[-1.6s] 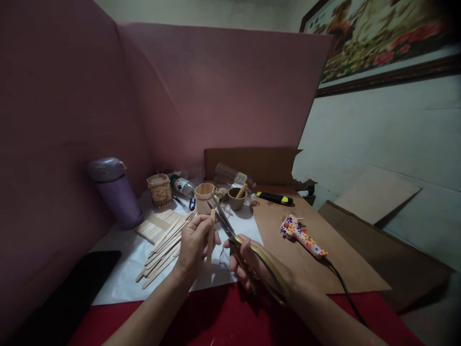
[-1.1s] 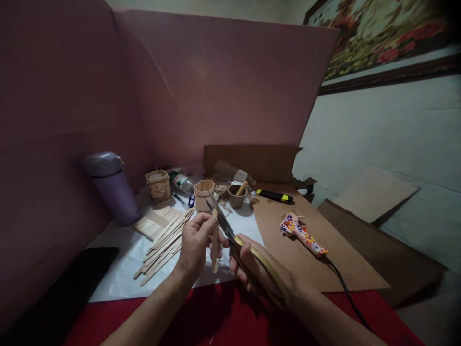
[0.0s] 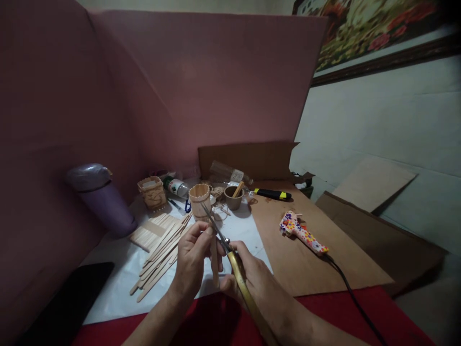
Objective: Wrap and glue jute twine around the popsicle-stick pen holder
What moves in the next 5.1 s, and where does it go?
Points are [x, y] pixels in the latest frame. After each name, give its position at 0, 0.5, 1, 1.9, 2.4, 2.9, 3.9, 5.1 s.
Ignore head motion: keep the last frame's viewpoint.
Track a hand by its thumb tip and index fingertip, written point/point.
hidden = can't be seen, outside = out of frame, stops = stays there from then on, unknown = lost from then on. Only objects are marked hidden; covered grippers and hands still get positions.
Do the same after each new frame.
gold-handled scissors: [233, 258] [237, 257] [236, 258] [235, 258] [235, 260] [236, 261] [235, 260] [263, 239]
wooden popsicle stick: [214, 255] [217, 258] [216, 260] [215, 261] [213, 259] [212, 259] [215, 263] [202, 241]
left hand: [212, 227]/[212, 234] [217, 230]/[216, 238] [216, 229]/[216, 238] [215, 231]/[215, 239] [214, 229]/[214, 238] [213, 228]/[213, 237] [217, 232]/[216, 241] [207, 220]/[205, 228]
right hand: [213, 282]/[225, 263] [221, 287]/[229, 265] [227, 282]/[228, 266] [218, 278]/[226, 265] [217, 283]/[226, 267] [219, 284]/[227, 268] [215, 292]/[223, 259] [250, 237]/[249, 237]

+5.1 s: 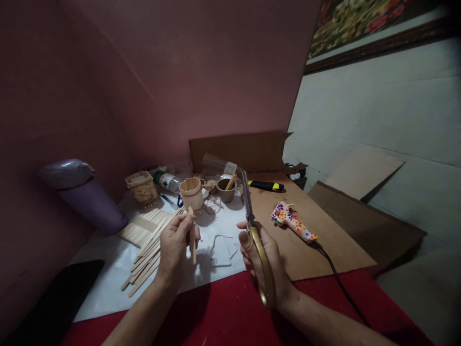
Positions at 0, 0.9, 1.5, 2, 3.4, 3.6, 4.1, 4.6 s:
gold-handled scissors: [253, 231] [246, 233] [247, 232] [244, 234] [252, 230] [252, 228] [234, 243] [228, 249]
wooden popsicle stick: [192, 235] [208, 253] [213, 252] [211, 254] [212, 235] [211, 236] [185, 219] [178, 217]
left hand: [197, 214]/[195, 222] [220, 229]/[218, 239] [224, 233]/[226, 241] [224, 234]/[224, 244] [220, 229]/[218, 230] [225, 233]/[225, 237] [194, 214]/[199, 228] [189, 211]/[196, 227]
right hand: [239, 230]/[240, 229] [232, 241]/[233, 232] [232, 241]/[232, 235] [229, 238]/[229, 230] [232, 239]/[244, 224] [231, 238]/[244, 223] [221, 251]/[223, 247] [221, 256]/[224, 262]

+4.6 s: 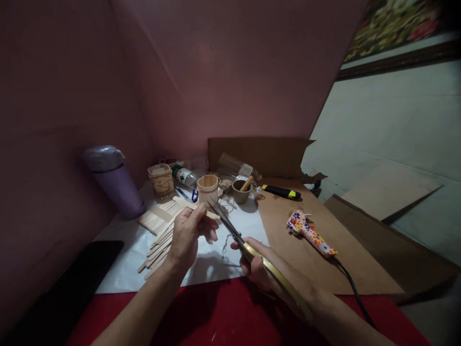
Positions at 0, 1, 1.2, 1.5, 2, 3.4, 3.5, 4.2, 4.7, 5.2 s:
gold-handled scissors: [247, 247] [245, 248] [245, 248] [244, 249] [240, 254] [241, 255] [241, 256] [246, 251] [243, 249] [238, 248]
left hand: [210, 205]/[214, 222] [210, 204]/[217, 222] [211, 204]/[214, 221] [211, 205]/[213, 222] [213, 207]/[212, 218] [215, 207]/[215, 218] [215, 208]/[215, 218] [212, 204]/[214, 220] [208, 202]/[212, 218] [204, 201]/[206, 216]
right hand: [243, 252]/[241, 260] [239, 258]/[238, 260] [242, 256]/[239, 259] [237, 262]/[239, 261] [226, 282]/[232, 256] [230, 282]/[233, 250] [233, 282]/[233, 251] [233, 275]/[232, 254] [243, 259]/[236, 262] [231, 253]/[232, 260]

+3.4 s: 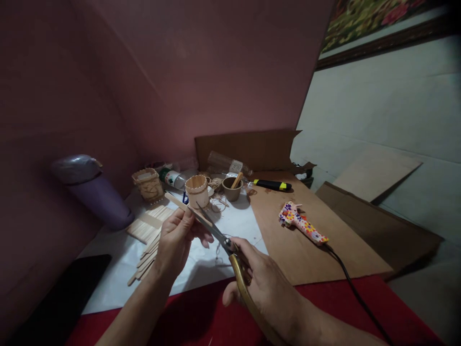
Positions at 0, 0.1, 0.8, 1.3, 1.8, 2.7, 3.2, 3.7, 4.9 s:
gold-handled scissors: [233, 257] [233, 257] [235, 253] [230, 252] [226, 251] [221, 251] [221, 252] [222, 252] [221, 255]
wooden popsicle stick: [187, 210] [188, 211] [187, 210] [184, 209] [179, 208] stops
left hand: [200, 211]/[202, 221] [200, 211]/[202, 222] [197, 208]/[202, 223] [193, 205]/[199, 222] [189, 205]/[193, 220] [189, 205]/[193, 219] [190, 205]/[193, 220] [192, 206]/[196, 220] [193, 207]/[196, 220]
right hand: [222, 287]/[224, 252] [225, 286]/[224, 253] [221, 281]/[223, 257] [227, 265]/[226, 265] [217, 258]/[222, 263] [203, 270]/[213, 260] [201, 270]/[212, 259] [202, 272]/[214, 261] [207, 279]/[210, 259]

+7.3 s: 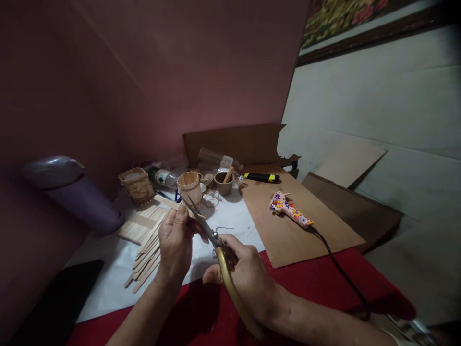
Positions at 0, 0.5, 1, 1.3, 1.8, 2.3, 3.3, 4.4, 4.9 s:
gold-handled scissors: [219, 249] [220, 250] [219, 251] [222, 241] [224, 239] [228, 233] hidden [226, 238] [226, 238]
wooden popsicle stick: [176, 207] [178, 207] [175, 208] [179, 209] [187, 210] [193, 218] [187, 231] stops
left hand: [189, 208]/[194, 221] [191, 209]/[193, 222] [190, 207]/[193, 220] [188, 206]/[194, 219] [198, 208]/[201, 221] [201, 222]/[196, 236] [196, 175]/[197, 173] [198, 174]/[196, 172] [197, 167]/[195, 167]
right hand: [202, 274]/[208, 250] [205, 273]/[212, 254] [200, 274]/[212, 257] [201, 260]/[215, 252] [209, 257]/[218, 239] [236, 240]/[233, 235] unknown

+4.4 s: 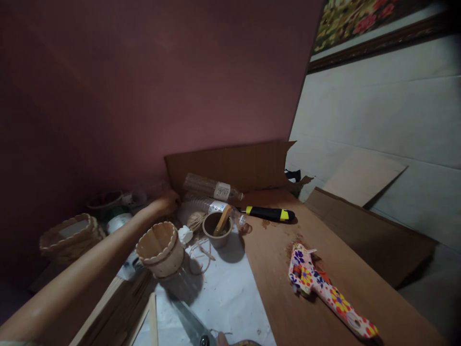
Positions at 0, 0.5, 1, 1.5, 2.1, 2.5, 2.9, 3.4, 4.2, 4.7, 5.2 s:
small cut wooden stick tip: hidden hidden [160, 184] [167, 316] outside outside outside hidden hidden hidden hidden
left hand: [185, 206]/[184, 202] [183, 199]/[182, 197] [164, 182]/[156, 188] [173, 312]/[170, 309] outside outside outside outside outside outside outside

